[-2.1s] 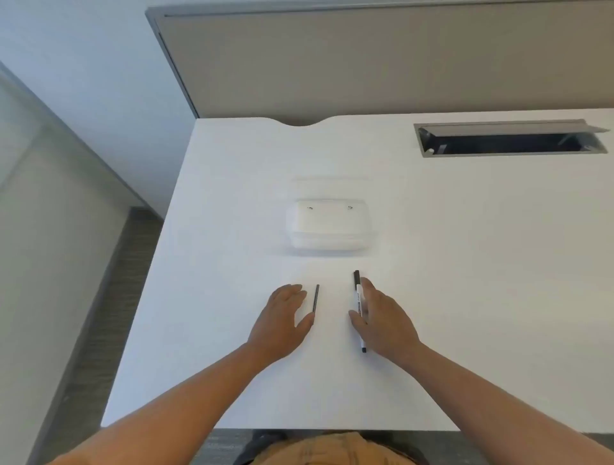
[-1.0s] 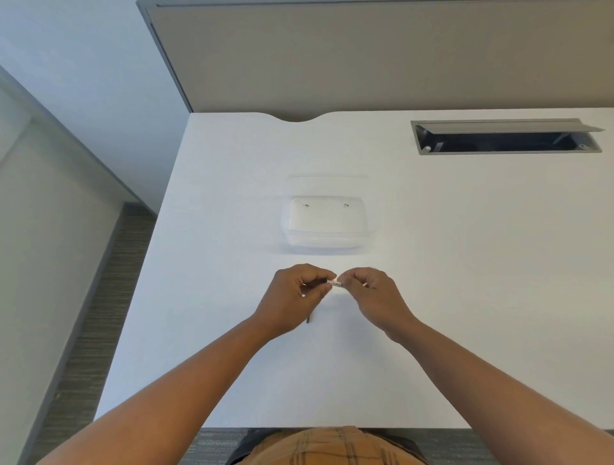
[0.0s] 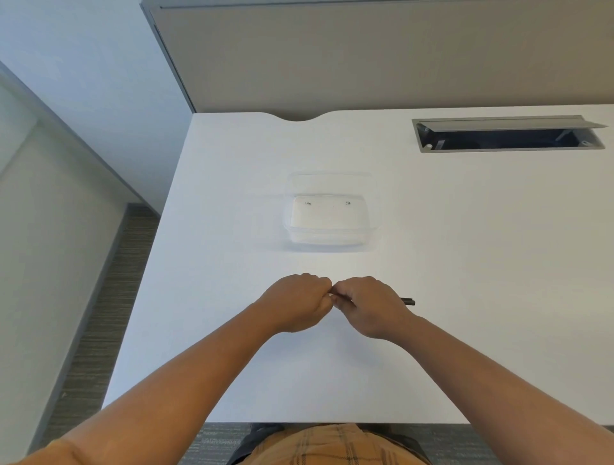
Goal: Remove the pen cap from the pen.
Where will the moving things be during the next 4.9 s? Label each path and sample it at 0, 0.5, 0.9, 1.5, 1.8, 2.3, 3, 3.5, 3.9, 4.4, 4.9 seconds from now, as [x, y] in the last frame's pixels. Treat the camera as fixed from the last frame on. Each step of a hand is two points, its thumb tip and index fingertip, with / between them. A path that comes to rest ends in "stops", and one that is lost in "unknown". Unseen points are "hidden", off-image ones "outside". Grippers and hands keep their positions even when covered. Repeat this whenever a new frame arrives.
white pen with black cap: [363, 296] [363, 300] [364, 302] [363, 309] [337, 293] [335, 297] [327, 287] [301, 287] [303, 287] [304, 289] [299, 292]
left hand: [325, 295]/[313, 302] [325, 298]/[314, 307] [329, 303]/[315, 307] [328, 305]/[312, 314] [327, 287]/[329, 296] [325, 285]/[328, 289] [330, 286]/[348, 285] [333, 289]/[334, 288] [335, 291]/[336, 291] [338, 292]/[338, 294] [336, 293]/[336, 297]
right hand: [333, 295]/[341, 307] [333, 299]/[351, 315] [333, 298]/[354, 314] [336, 306]/[348, 321] [341, 295]/[334, 306] [338, 300]/[339, 293] [339, 280]/[339, 294] [340, 285]/[340, 295] [344, 288]/[343, 298] [345, 290]/[343, 300] [353, 296]/[348, 301]

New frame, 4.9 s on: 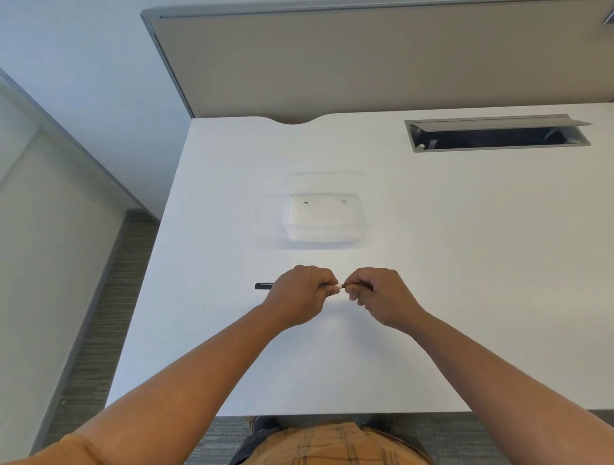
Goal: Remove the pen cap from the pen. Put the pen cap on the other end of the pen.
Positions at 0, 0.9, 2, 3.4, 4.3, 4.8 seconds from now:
white pen with black cap: [298, 286] [292, 287] [354, 294] [354, 262] stops
short black pen end cap: [353, 286] [388, 286] stops
left hand: [334, 286]/[333, 290] [328, 284]/[329, 289] [331, 278]/[331, 275] [293, 338]/[299, 270] stops
right hand: [350, 288]/[345, 293] [390, 296]/[397, 302] [339, 293]/[344, 289] [344, 266]/[352, 272] [341, 261]/[346, 275] [343, 258]/[343, 273]

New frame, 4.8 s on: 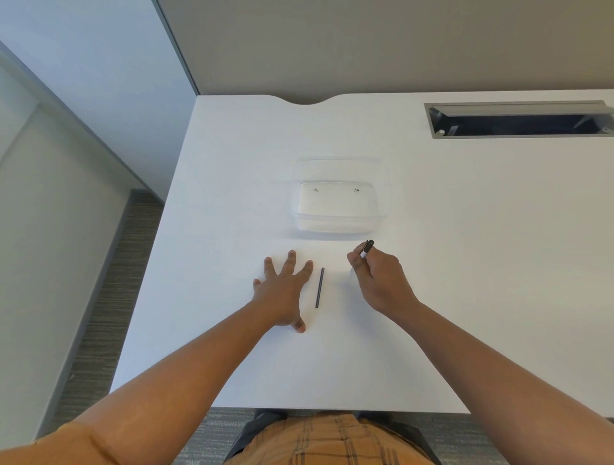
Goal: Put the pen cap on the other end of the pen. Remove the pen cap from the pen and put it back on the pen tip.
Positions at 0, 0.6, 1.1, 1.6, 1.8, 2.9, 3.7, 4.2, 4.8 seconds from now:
white pen with black cap: [363, 255] [368, 248] [370, 252] [370, 255] [374, 251] [354, 248] [309, 209] [296, 199] [292, 210]
thin dark ink refill: hidden [346, 253] [327, 247] [332, 260] [331, 257] [346, 270] [348, 202] [335, 226] [335, 226]
left hand: [300, 331]/[308, 261] [300, 331]/[308, 261] [312, 277]/[310, 249] [308, 253]/[322, 258] [306, 252]/[320, 256] [346, 268]/[346, 272] [316, 228]/[304, 211] [303, 217]/[299, 201] [300, 222]/[299, 213]
right hand: [356, 252]/[354, 268] [365, 243]/[357, 254] [364, 247]/[357, 258] [365, 248]/[357, 262] [368, 244]/[361, 256] [357, 240]/[349, 253] [350, 206]/[347, 205] [344, 202]/[337, 201] [320, 231]/[315, 227]

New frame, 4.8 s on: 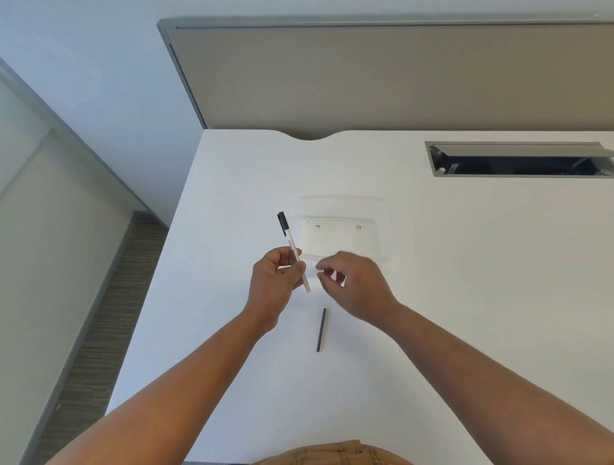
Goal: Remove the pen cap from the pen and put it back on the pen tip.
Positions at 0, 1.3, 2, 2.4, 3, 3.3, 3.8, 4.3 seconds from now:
white pen with black cap: [294, 251] [305, 298] [307, 306] [310, 306] [314, 303] stops
thin dark ink refill: [321, 330] [347, 283] [355, 272] [349, 277] hidden hidden hidden hidden
short black pen end cap: hidden hidden hidden hidden hidden hidden [400, 322] [386, 321]
left hand: [302, 264]/[301, 255] [307, 299]/[308, 301] [311, 305]/[310, 316] [312, 307]/[311, 313] [316, 309]/[317, 303] [316, 308]/[321, 301] [317, 302]/[316, 292] [316, 297]/[316, 291]
right hand: [322, 274]/[317, 270] [350, 290]/[346, 283] [350, 278]/[354, 274] [342, 289]/[342, 283] [350, 297]/[341, 284] [363, 297]/[356, 285] [397, 328]/[400, 323] [387, 313]/[386, 310]

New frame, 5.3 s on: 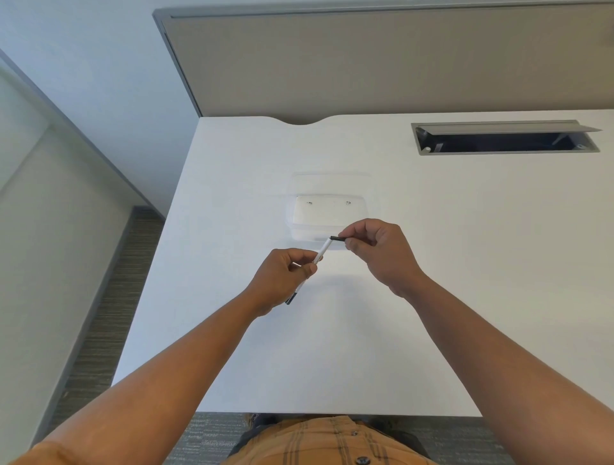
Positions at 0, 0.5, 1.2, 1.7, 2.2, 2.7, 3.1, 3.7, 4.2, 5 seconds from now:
short black pen end cap: [341, 239] [348, 257] [348, 256] [350, 259] [351, 260] [353, 261] hidden hidden hidden hidden
left hand: [315, 264]/[322, 259] [314, 272]/[323, 268] [309, 262]/[324, 266] [308, 259]/[321, 266] [311, 263]/[325, 270] [313, 264]/[326, 274] [314, 266]/[325, 275] [311, 271]/[325, 280] [313, 269]/[327, 278] [317, 270]/[328, 270]
right hand: [350, 242]/[344, 238] [348, 258]/[340, 259] [348, 255]/[346, 261] [349, 263]/[346, 262] [351, 260]/[351, 275] [355, 265]/[352, 261] [351, 263]/[349, 277] [345, 269]/[356, 289] [353, 266]/[358, 285] [355, 268]/[351, 277]

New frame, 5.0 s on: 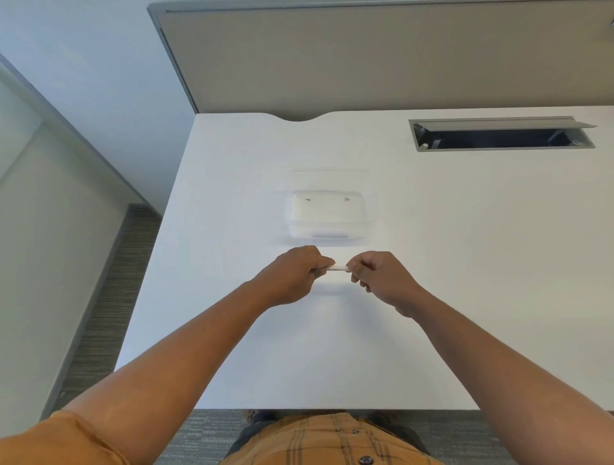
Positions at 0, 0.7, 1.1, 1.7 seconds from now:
left hand: [316, 266]/[327, 267] [293, 270]/[302, 268] [293, 275]/[301, 271] [294, 276]/[299, 269]
right hand: [354, 264]/[350, 273] [363, 268]/[360, 269] [361, 275]/[357, 276] [361, 276]/[357, 273]

